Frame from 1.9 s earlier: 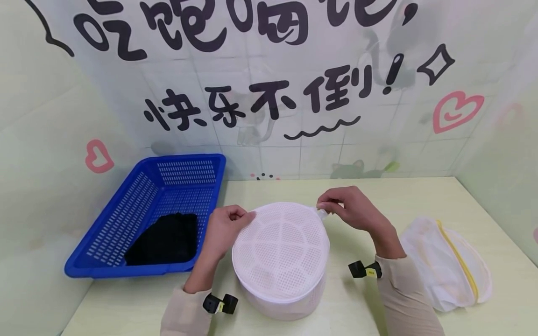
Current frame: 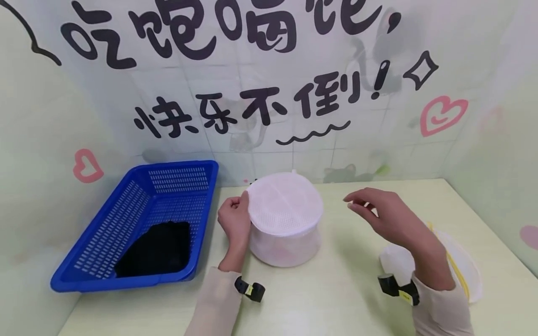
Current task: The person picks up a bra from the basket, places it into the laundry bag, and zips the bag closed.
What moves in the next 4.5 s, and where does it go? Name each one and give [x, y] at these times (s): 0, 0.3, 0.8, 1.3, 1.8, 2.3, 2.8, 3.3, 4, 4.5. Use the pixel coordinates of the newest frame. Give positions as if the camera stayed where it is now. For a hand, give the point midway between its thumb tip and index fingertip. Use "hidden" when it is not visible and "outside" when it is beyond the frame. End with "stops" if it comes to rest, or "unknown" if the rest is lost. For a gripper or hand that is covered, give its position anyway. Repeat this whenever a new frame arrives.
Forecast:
pale pink round mesh laundry bag: [285, 218] [280, 208] [276, 205] stops
white mesh laundry bag with yellow zipper: [450, 264] [450, 264] [450, 264] [423, 252] [406, 245] [397, 237] [385, 231] [374, 232] [360, 228] [358, 230]
left hand: [238, 197] [234, 191] [229, 197] [226, 203] [228, 204] [231, 203] [232, 203] [233, 203] [260, 204] [311, 229]
right hand: [340, 206] [378, 219] [465, 267] unknown

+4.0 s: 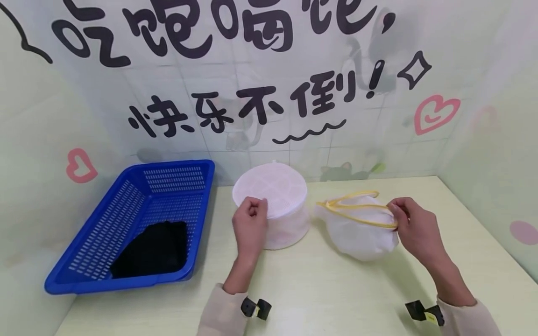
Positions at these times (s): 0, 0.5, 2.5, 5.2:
white mesh laundry bag with yellow zipper: [360, 227] [355, 229] [344, 248] [341, 227]
left hand: [258, 203] [308, 227] [321, 234] unknown
right hand: [384, 206] [375, 209] [336, 227] [351, 204]

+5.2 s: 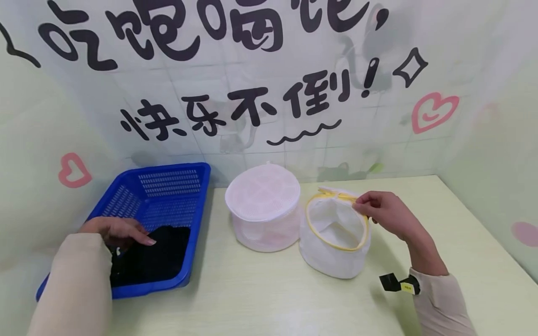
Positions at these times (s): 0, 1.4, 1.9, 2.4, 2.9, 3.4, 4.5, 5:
black bra: hidden [145, 190] [205, 141] [319, 158] [357, 208] [351, 233] [353, 226] [354, 234]
right hand: [347, 206] [347, 209] [347, 208] [347, 207] [354, 206] [347, 202] [343, 202] [355, 198]

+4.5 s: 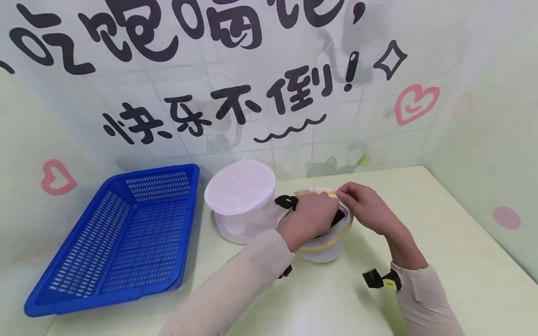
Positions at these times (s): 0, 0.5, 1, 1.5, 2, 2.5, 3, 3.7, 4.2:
white mesh laundry bag with yellow zipper: [324, 235] [330, 232] [332, 224] [333, 222] [333, 220] [335, 221] [335, 227] [334, 231] [335, 223]
left hand: [319, 217] [327, 215] [315, 217] [329, 233] [296, 228] [298, 208] [297, 228] [294, 234] [294, 234]
right hand: [330, 196] [341, 192] [343, 193] [345, 192] [348, 190] [357, 186] [355, 193] [349, 196] [350, 184]

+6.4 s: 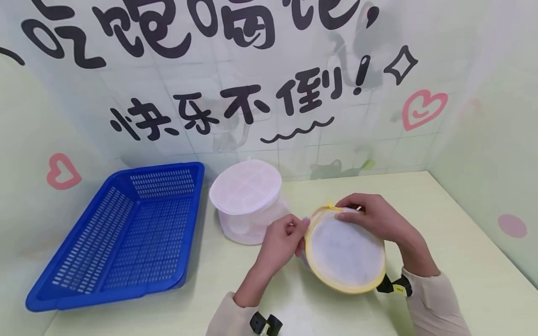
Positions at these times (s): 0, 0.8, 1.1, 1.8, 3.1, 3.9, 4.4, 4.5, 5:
white mesh laundry bag with yellow zipper: [344, 249] [336, 267] [336, 270] [338, 269] [343, 253] [344, 247] [345, 245] [345, 244] [345, 241]
right hand: [328, 213] [313, 231] [311, 233] [315, 230] [329, 215] [333, 208] [335, 205] [336, 205] [338, 201]

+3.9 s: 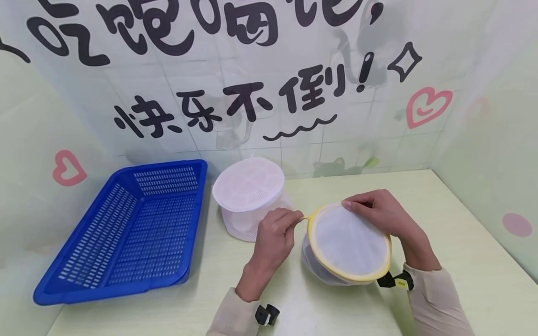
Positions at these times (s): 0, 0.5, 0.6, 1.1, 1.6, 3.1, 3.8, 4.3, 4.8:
white mesh laundry bag with yellow zipper: [346, 245] [347, 243] [347, 242] [347, 238] [347, 237] [347, 228] [345, 226] stops
right hand: [336, 206] [338, 203] [338, 203] [340, 199] [340, 198] [345, 192] [347, 189] stops

